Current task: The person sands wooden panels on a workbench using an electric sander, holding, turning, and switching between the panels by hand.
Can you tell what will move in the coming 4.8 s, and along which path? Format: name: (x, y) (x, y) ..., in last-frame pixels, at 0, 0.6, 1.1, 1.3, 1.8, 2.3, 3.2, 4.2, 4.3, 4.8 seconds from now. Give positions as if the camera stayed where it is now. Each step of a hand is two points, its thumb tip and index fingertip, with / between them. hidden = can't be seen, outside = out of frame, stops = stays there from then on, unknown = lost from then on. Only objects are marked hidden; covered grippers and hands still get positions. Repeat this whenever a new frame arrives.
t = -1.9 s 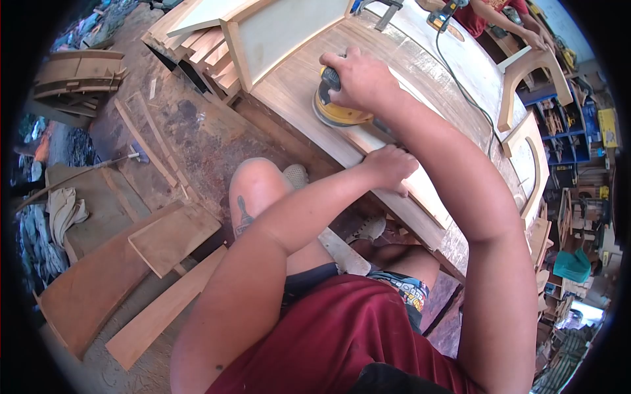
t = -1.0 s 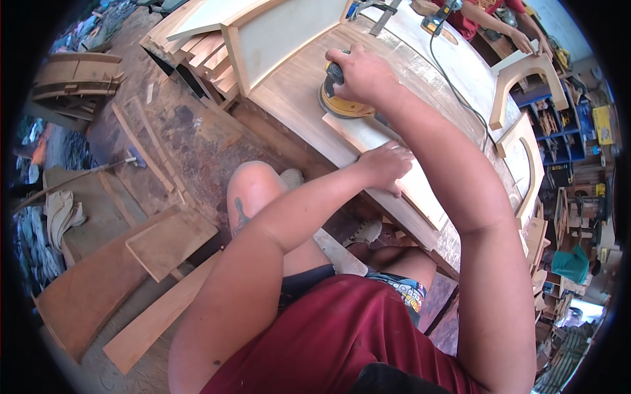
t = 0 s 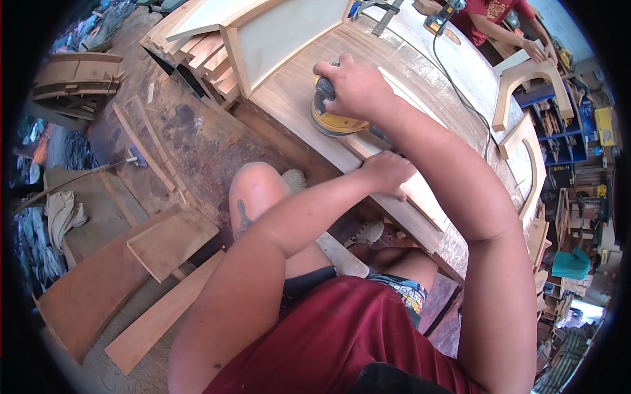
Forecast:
yellow and black orbital sander: (338, 110) (372, 74) (353, 92) (340, 108) (353, 94) (349, 100) (401, 68) (365, 80) (350, 92) (391, 69)
white panel with wooden frame: (404, 159) (399, 149) (402, 155) (401, 156) (403, 157) (401, 156) (404, 146) stops
right hand: (334, 97)/(322, 69) (366, 58)/(366, 32) (348, 78)/(342, 50) (337, 97)/(328, 70) (349, 82)/(343, 54) (346, 87)/(338, 60) (397, 53)/(398, 29) (360, 67)/(356, 41) (345, 80)/(339, 52) (388, 57)/(387, 31)

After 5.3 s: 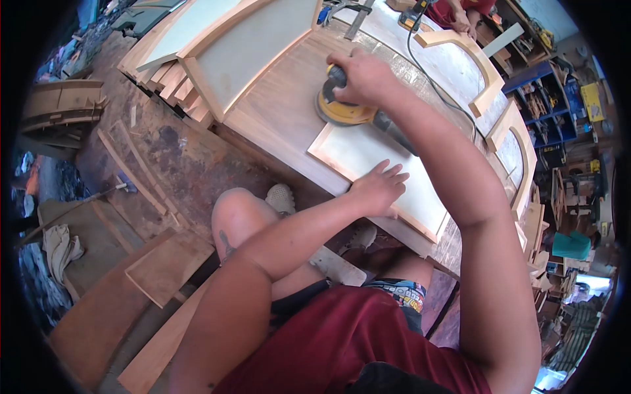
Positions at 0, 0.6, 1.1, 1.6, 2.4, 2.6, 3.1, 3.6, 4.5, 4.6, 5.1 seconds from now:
yellow and black orbital sander: (346, 100) (331, 117) (333, 113) (378, 80) (372, 80) (361, 94) (348, 126) (327, 133) (334, 121) (333, 125) (350, 90)
left hand: (391, 213)/(392, 192) (394, 214)/(402, 184) (395, 213)/(401, 182) (394, 211)/(391, 194) (392, 211)/(389, 193) (393, 212)/(390, 192) (394, 212)/(396, 187) (393, 212)/(398, 185) stops
right hand: (340, 87)/(333, 60) (325, 110)/(313, 80) (325, 106)/(313, 76) (374, 64)/(375, 38) (368, 65)/(368, 38) (355, 78)/(350, 52) (342, 115)/(333, 85) (322, 123)/(307, 93) (327, 112)/(314, 82) (328, 116)/(313, 87) (343, 75)/(340, 44)

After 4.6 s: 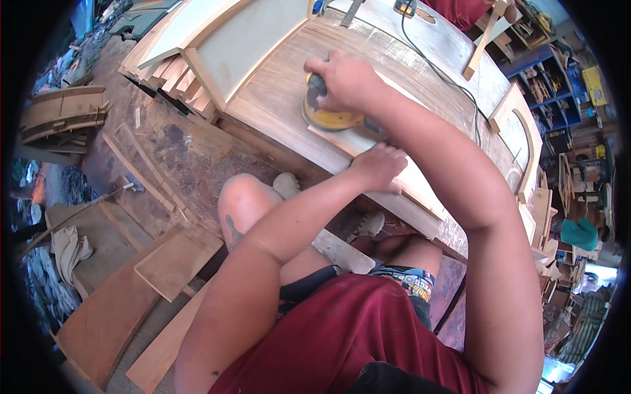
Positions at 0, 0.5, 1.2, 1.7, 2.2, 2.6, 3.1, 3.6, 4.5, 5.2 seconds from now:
yellow and black orbital sander: (331, 105) (347, 72) (402, 79) (453, 125) (471, 175) (459, 219) (398, 182) (319, 127) (459, 216) (456, 214)
white panel with wooden frame: (388, 143) (387, 133) (394, 131) (406, 140) (417, 150) (418, 148) (425, 155) (425, 155) (417, 157) (418, 152)
left hand: (398, 187)/(401, 164) (398, 189)/(400, 161) (397, 189)/(391, 170) (396, 189)/(389, 170) (396, 187)/(390, 167) (394, 187)/(391, 167) (384, 202)/(388, 147) (328, 124)/(324, 105) (392, 186)/(397, 171) (392, 186)/(389, 170)
right hand: (325, 96)/(310, 70) (338, 57)/(334, 29) (401, 63)/(400, 38) (458, 111)/(462, 89) (477, 167)/(482, 146) (462, 216)/(469, 189) (399, 182)/(398, 146) (321, 122)/(307, 87) (463, 211)/(471, 182) (462, 211)/(468, 183)

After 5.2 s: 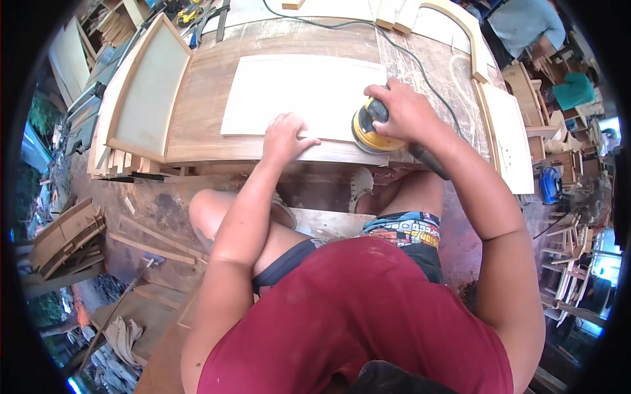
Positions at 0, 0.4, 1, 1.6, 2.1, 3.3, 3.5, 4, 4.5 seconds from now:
yellow and black orbital sander: (380, 127) (434, 101) (425, 124) (383, 130) (375, 120) (350, 109) (351, 108) stops
white panel with wooden frame: (304, 98) (310, 113) (260, 75) (185, 57) (203, 86) (233, 94) (233, 97) (236, 95) (238, 87)
left hand: (315, 139)/(301, 128) (314, 168)/(308, 142) (211, 66)/(197, 61) (140, 70)/(134, 72) (154, 116)/(163, 112) (178, 110)/(188, 110) stops
right hand: (383, 121)/(371, 91) (441, 95)/(446, 70) (429, 114)/(437, 74) (382, 128)/(375, 85) (367, 114)/(366, 82) (335, 93)/(342, 69) (334, 94)/(342, 70) (332, 93)/(342, 70) (332, 89)/(344, 69)

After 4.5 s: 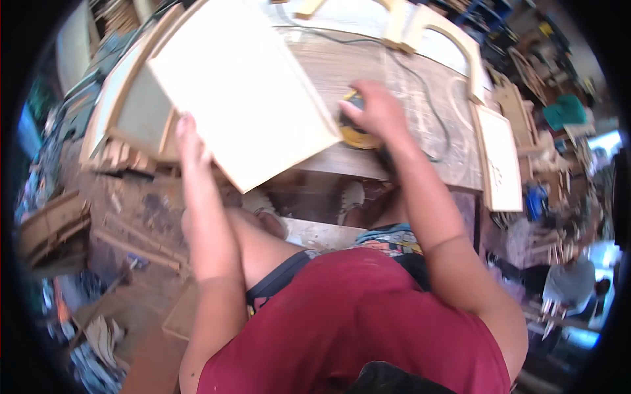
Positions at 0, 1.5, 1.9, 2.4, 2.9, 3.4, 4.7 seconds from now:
white panel with wooden frame: (245, 91) (506, 170) (501, 162) (512, 159) (501, 151) stops
white panel with wooden frame: (143, 110) (143, 110) (143, 110) (143, 110) (143, 110) (143, 110) (226, 115)
round perforated sanding disc: (497, 174) hidden hidden hidden hidden (478, 186) (453, 141)
left hand: (186, 111)/(192, 108) (367, 142)/(368, 135) (345, 135)/(348, 129) (372, 140)/(371, 131) (366, 143)/(366, 134) (361, 158)/(363, 150) (274, 155)/(271, 148)
right hand: (342, 102)/(354, 83) (515, 209)/(512, 197) (522, 197)/(517, 187) (516, 191)/(519, 181) (505, 175)/(505, 173) (487, 188)/(482, 190) (348, 116)/(346, 83)

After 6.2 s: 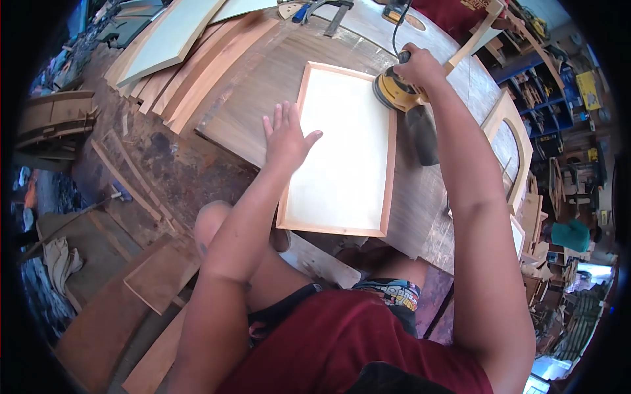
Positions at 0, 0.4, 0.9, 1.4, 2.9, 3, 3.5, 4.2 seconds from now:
yellow and black orbital sander: (399, 88) (386, 69) (329, 54) (446, 132) (449, 184) (447, 183) (442, 177) (439, 173)
white panel with wooden frame: (340, 150) (340, 149) (339, 158) (326, 129) (310, 128) (313, 129) (320, 132) (322, 128)
left hand: (318, 131)/(291, 102) (318, 131)/(292, 102) (313, 124)/(295, 99) (279, 114)/(271, 98) (363, 188)/(354, 179) (361, 187)/(354, 179) (360, 187)/(353, 180) (376, 191)/(369, 177)
right hand: (396, 67)/(403, 47) (381, 50)/(384, 31) (320, 36)/(321, 13) (453, 115)/(461, 92) (456, 173)/(469, 154) (454, 173)/(467, 152) (446, 168)/(461, 146) (441, 162)/(455, 141)

